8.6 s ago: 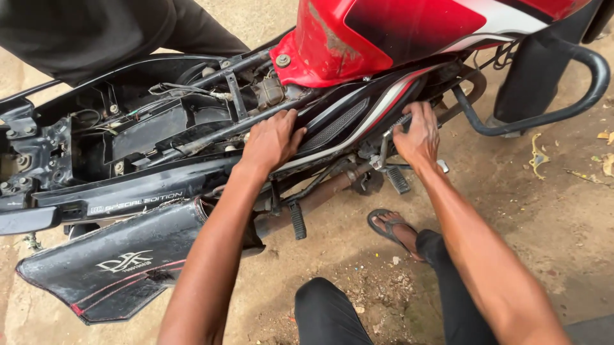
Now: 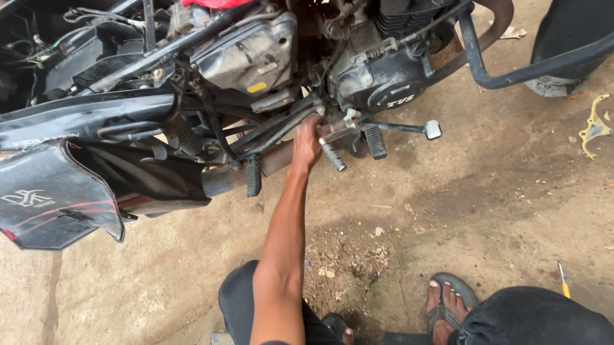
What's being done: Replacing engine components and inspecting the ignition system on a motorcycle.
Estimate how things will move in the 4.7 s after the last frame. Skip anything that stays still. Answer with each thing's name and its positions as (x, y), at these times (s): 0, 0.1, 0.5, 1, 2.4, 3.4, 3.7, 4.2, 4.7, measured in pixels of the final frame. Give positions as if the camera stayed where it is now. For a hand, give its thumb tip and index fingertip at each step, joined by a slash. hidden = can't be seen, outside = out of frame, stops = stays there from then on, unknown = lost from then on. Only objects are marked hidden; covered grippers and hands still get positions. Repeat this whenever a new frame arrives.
yellow screwdriver with green handle: (565, 286) (565, 286) (565, 286) (565, 286) outside outside outside (348, 168) (334, 177)
metal kick-start lever: (332, 155) (332, 154) (321, 164) stops
left hand: (327, 128)/(325, 117) (320, 145)/(319, 130) (309, 146)/(320, 141) (358, 168)/(335, 157) outside outside outside (338, 145)/(350, 145) (310, 161)/(317, 161)

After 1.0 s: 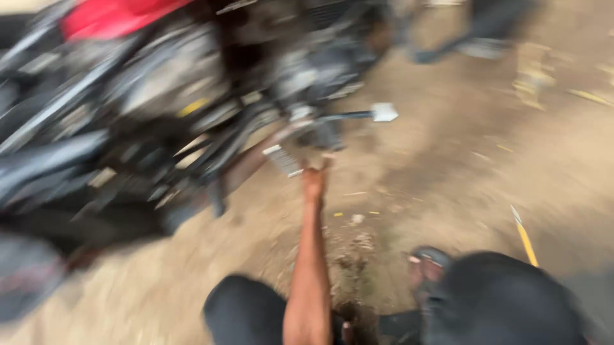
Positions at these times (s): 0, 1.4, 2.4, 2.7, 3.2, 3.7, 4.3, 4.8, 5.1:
yellow screwdriver with green handle: (527, 244) outside outside (608, 279) (303, 172) (296, 182) (363, 170) (366, 147) (347, 105)
left hand: (327, 165)/(304, 158) outside outside outside (276, 156)/(288, 154) (264, 172)/(270, 171) (317, 138)/(329, 143) (334, 123)/(339, 127) (313, 78)/(306, 69)
right hand: (559, 329)/(561, 327) outside outside outside (465, 231)/(429, 201) (380, 221)/(359, 204) (392, 202)/(387, 193) (398, 182)/(402, 154) (372, 146)/(365, 124)

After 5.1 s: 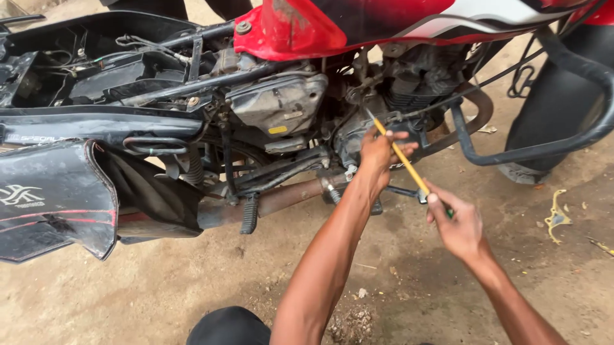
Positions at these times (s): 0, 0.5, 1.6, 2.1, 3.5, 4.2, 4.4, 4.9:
yellow screwdriver with green handle: (408, 165) (399, 170) (411, 165) (411, 165) (400, 154) stops
left hand: (388, 135)/(381, 128) (384, 136)/(363, 125) (417, 190)/(439, 185) (403, 144)/(409, 151) (343, 118)/(340, 109) (345, 122)/(342, 114) stops
right hand: (431, 201)/(427, 182) (425, 197)/(402, 196) (432, 188)/(441, 215) (441, 188)/(424, 184) (417, 182)/(440, 182) (415, 190)/(431, 182) (415, 190)/(431, 183) (415, 191)/(432, 187)

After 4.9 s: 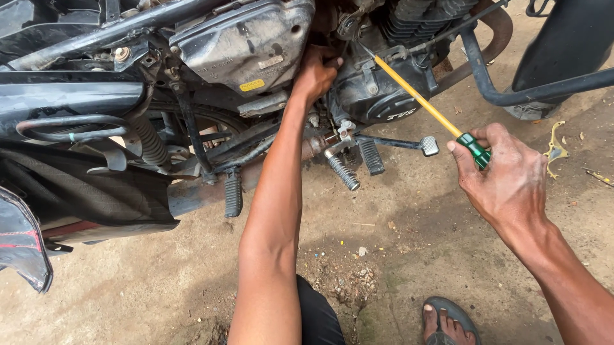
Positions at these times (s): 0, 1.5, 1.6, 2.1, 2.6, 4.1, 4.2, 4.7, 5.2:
yellow screwdriver with green handle: (425, 103) (417, 108) (421, 109) (427, 107) (424, 109) (433, 118) (429, 108) (430, 111) (424, 111)
left hand: (340, 65)/(337, 53) (342, 63)/(339, 54) (342, 63)/(342, 54) (344, 64)/(343, 53) (343, 60)/(339, 44) (440, 142)/(480, 117) (445, 143)/(476, 119) (448, 138)/(481, 134) (449, 136)/(470, 138)
right hand: (453, 148)/(473, 140) (457, 141)/(451, 159) (456, 146)/(465, 148) (465, 141)/(462, 155) (457, 145)/(459, 140) (451, 146)/(482, 115) (448, 140)/(472, 121) (455, 138)/(465, 150) (465, 138)/(445, 156)

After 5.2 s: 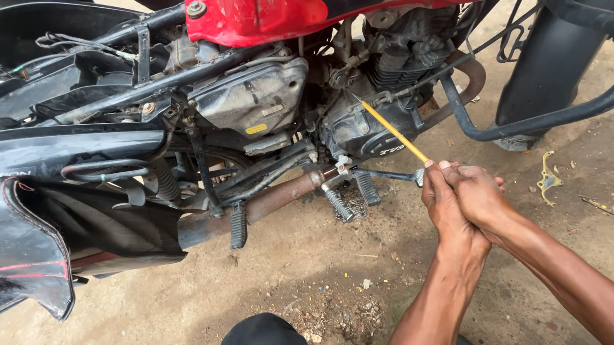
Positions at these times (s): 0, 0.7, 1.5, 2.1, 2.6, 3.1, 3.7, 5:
yellow screwdriver with green handle: (407, 143) (409, 143) (408, 140) (424, 147) hidden hidden hidden hidden
left hand: (429, 164)/(448, 165) (433, 160)/(449, 160) (421, 161)/(454, 166) (419, 152)/(407, 146) (366, 178)/(361, 168) (420, 94)/(441, 70) (438, 46)/(427, 44) (466, 108)/(456, 92)
right hand: (446, 166)/(431, 183) (446, 159)/(435, 177) (439, 162)/(430, 180) (455, 164)/(445, 180) unknown

